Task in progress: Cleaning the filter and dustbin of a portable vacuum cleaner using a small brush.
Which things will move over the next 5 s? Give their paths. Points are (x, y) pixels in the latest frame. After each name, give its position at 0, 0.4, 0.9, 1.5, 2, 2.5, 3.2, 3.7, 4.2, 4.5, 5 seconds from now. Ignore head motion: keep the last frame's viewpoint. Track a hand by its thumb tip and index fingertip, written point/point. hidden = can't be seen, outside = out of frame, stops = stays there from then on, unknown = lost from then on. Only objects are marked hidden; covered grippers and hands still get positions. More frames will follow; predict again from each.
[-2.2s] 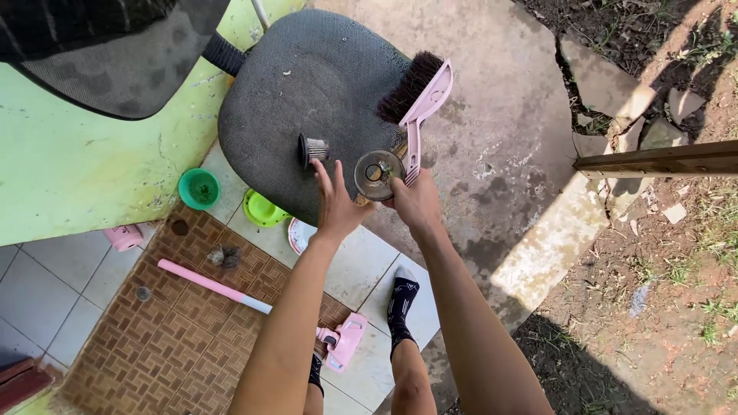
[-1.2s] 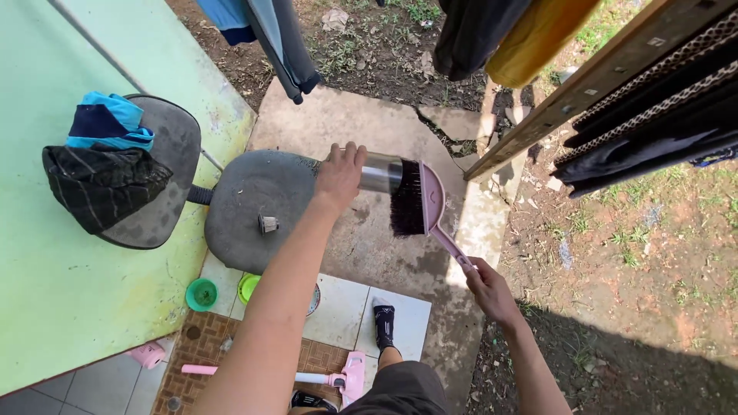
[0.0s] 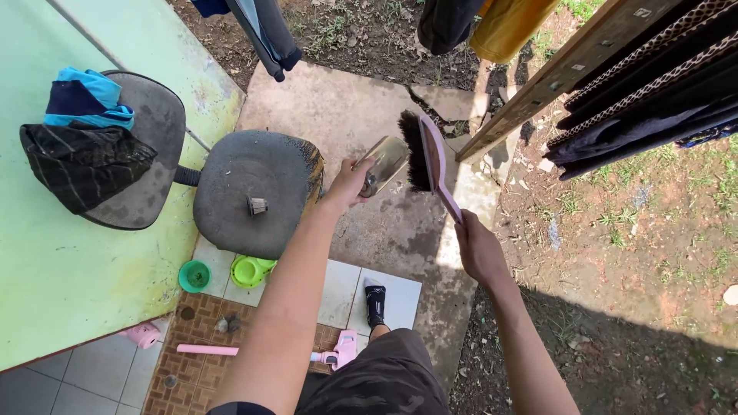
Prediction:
pink hand brush: (432, 164) (448, 157) (457, 173) (434, 184) (433, 197) (441, 187) (424, 197) (407, 199) (410, 195) (436, 184) (415, 202)
clear vacuum dustbin: (383, 165) (374, 145) (383, 152) (382, 142) (385, 146) (388, 138) (390, 140) (388, 160) (380, 169) (390, 161) (394, 161)
left hand: (378, 160)/(361, 164) (384, 172)/(354, 150) (381, 158)/(356, 128) (353, 121)/(351, 139) (387, 142)/(355, 117) (366, 108)/(353, 120) (363, 113)/(361, 120) (373, 123)/(373, 136) (350, 139)/(348, 158) (361, 137)/(356, 147) (371, 135)/(364, 137)
right hand: (457, 225)/(459, 213) (456, 223)/(461, 213) (464, 235)/(470, 229) (480, 229)/(478, 217) (477, 233)/(467, 243) (475, 238)/(474, 231) (470, 241)/(466, 230) (452, 238)/(441, 247) (446, 235)/(449, 225) (455, 231)/(444, 240) (449, 240)/(440, 250)

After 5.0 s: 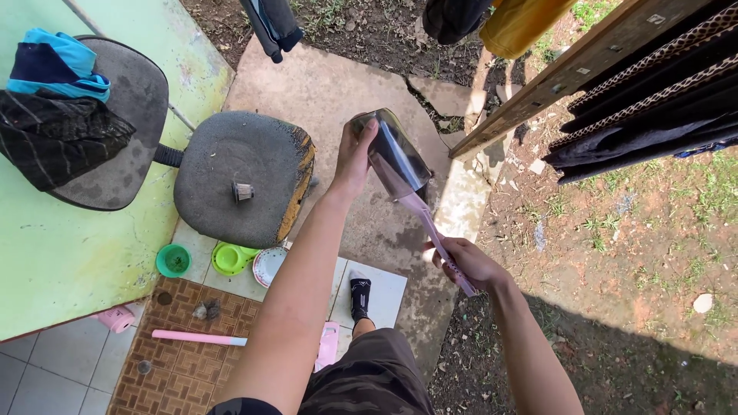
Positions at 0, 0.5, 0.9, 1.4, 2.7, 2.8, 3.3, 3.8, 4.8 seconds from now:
pink hand brush: (409, 196) (393, 210) (437, 188) (399, 183) (248, 118) (249, 117) (265, 110) (359, 163) (425, 198)
clear vacuum dustbin: (393, 152) (376, 152) (361, 140) (337, 169) (439, 145) stops
pleated cone vacuum filter: (242, 191) (242, 191) (242, 191) (242, 191) (242, 191) (210, 116) (219, 133) (311, 137) (363, 173)
left hand: (373, 122)/(364, 123) (356, 120)/(355, 125) (339, 122)/(317, 121) (318, 157)/(315, 171) (248, 154)/(225, 149) (247, 152)/(229, 146) (262, 163)/(261, 169) (333, 153)/(338, 159) (350, 199)/(348, 208)
right hand: (441, 238)/(429, 247) (436, 245)/(424, 243) (456, 240)/(452, 236) (417, 229)/(419, 224) (277, 159)/(274, 135) (276, 157)/(273, 134) (291, 157)/(290, 138) (387, 210)/(386, 197) (431, 236)/(433, 232)

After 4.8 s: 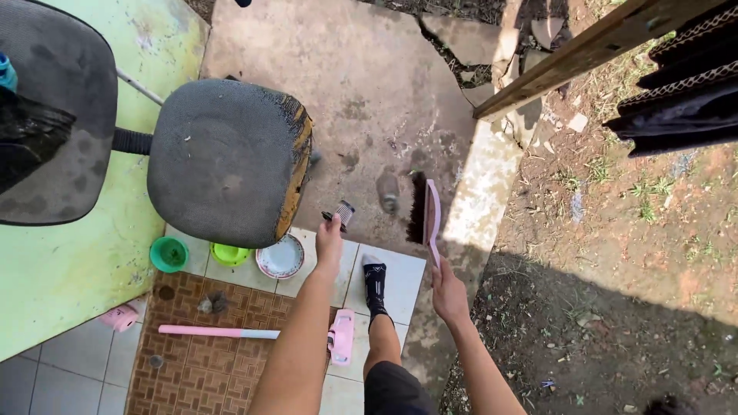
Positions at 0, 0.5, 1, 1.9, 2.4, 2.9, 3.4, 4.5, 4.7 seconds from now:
pink hand brush: (429, 219) (423, 215) (419, 220) (407, 220) (356, 227) (394, 225) (434, 254) (418, 225) (364, 229)
pleated cone vacuum filter: (341, 214) (372, 228) (357, 236) (352, 286) (334, 276) (342, 276) (344, 269) (344, 231) (341, 235)
left hand: (338, 218)/(337, 226) (373, 213)/(372, 213) (368, 183)/(367, 180) (377, 179)/(367, 175) (355, 188)/(333, 169) (355, 180)/(354, 178) (348, 180)/(354, 182) (340, 179)/(349, 183) (341, 182)/(352, 186)
right hand: (436, 270)/(438, 261) (431, 302)/(439, 271) (408, 325)/(421, 292) (399, 316)/(412, 278) (391, 340)/(399, 296) (406, 335)/(413, 295) (422, 331)/(436, 297) (421, 329)/(430, 292) (412, 333)/(420, 293)

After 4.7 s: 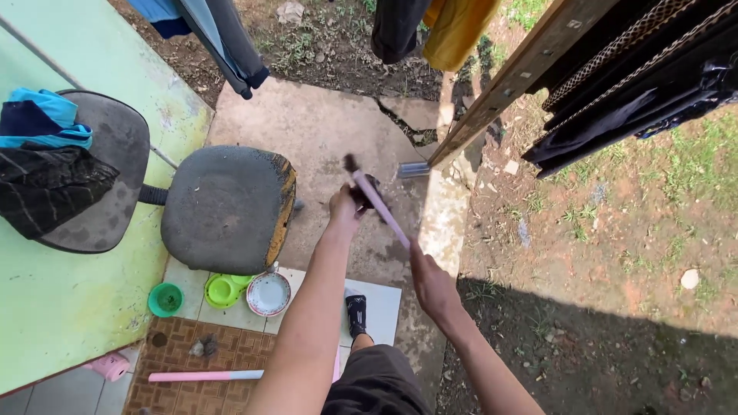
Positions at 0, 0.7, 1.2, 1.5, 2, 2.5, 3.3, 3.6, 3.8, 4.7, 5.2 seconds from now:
pink hand brush: (375, 199) (389, 191) (405, 193) (358, 207) (398, 200) (391, 193) (412, 204) (412, 192) (394, 198) (356, 208) (384, 183)
left hand: (348, 190)/(356, 194) (352, 186)/(338, 186) (340, 189)/(350, 195) (344, 195)/(353, 200) (377, 203)/(354, 185) (366, 191)/(343, 183) (344, 196)/(343, 196) (346, 194)/(347, 196) (355, 189)/(351, 191) (342, 199)/(348, 200) (338, 189)/(348, 194)
right hand: (419, 269)/(420, 240) (406, 261)/(409, 239) (421, 266)/(420, 238) (419, 271)/(414, 241) (413, 254)/(414, 233) (411, 252)/(412, 232) (425, 266)/(424, 241) (426, 257)/(430, 236) (412, 254)/(413, 235) (413, 266)/(409, 237) (410, 241)/(413, 220)

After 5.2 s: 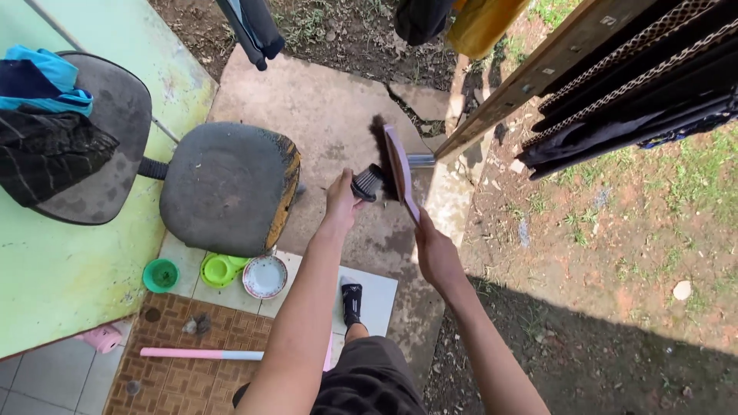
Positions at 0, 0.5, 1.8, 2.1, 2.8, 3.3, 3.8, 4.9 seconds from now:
pink hand brush: (395, 169) (391, 176) (405, 180) (390, 193) (412, 189) (381, 194) (385, 199) (390, 192)
pleated cone vacuum filter: (367, 182) (362, 178) (360, 189) (364, 190) (349, 194) (353, 192) (359, 188) (359, 207)
left hand: (345, 171)/(355, 177) (357, 178)/(333, 170) (336, 188)/(340, 187) (357, 187)/(339, 179) (331, 191)/(342, 191) (360, 200)/(341, 191) (349, 189)/(330, 182) (342, 204)/(350, 197)
right hand: (417, 232)/(421, 211) (410, 235)/(414, 217) (423, 255)/(425, 233) (408, 249)/(410, 230) (419, 257)/(419, 231) (408, 258)/(407, 235) (408, 264)/(407, 243) (404, 237)/(404, 225)

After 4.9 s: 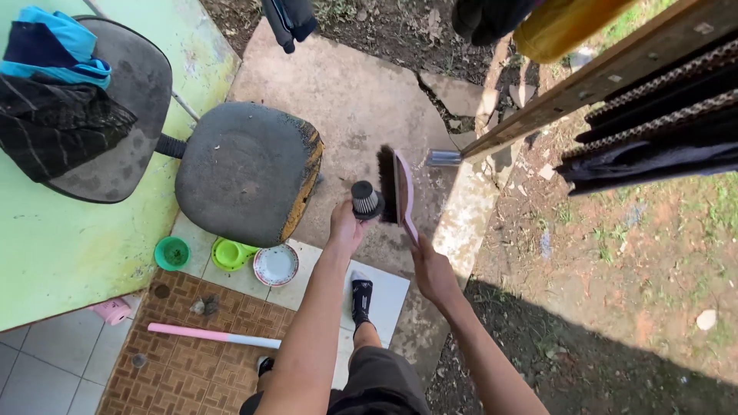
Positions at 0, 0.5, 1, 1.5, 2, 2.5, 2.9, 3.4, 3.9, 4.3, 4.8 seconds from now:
pink hand brush: (400, 191) (319, 147) (241, 166) stops
clear vacuum dustbin: (443, 158) (443, 158) (443, 158) (443, 158) (443, 158) (400, 160) (356, 207) (159, 216) outside outside outside
pleated cone vacuum filter: (366, 201) (303, 167) (300, 166) (355, 157) (378, 151) (364, 159) (342, 204) (121, 224) outside outside outside
left hand: (347, 195)/(357, 188) (310, 175)/(282, 173) (310, 174)/(285, 167) (358, 164)/(342, 157) (379, 156)/(368, 151) (365, 163)/(355, 160) (341, 208)/(327, 198) (112, 243)/(108, 203) outside outside outside
right hand: (407, 248)/(411, 232) (337, 190)/(340, 177) (326, 164)/(327, 172) (370, 160)/(379, 145) (397, 161)/(395, 151) (389, 167)/(392, 174) (345, 224)/(361, 211) (175, 253)/(157, 208) outside outside outside

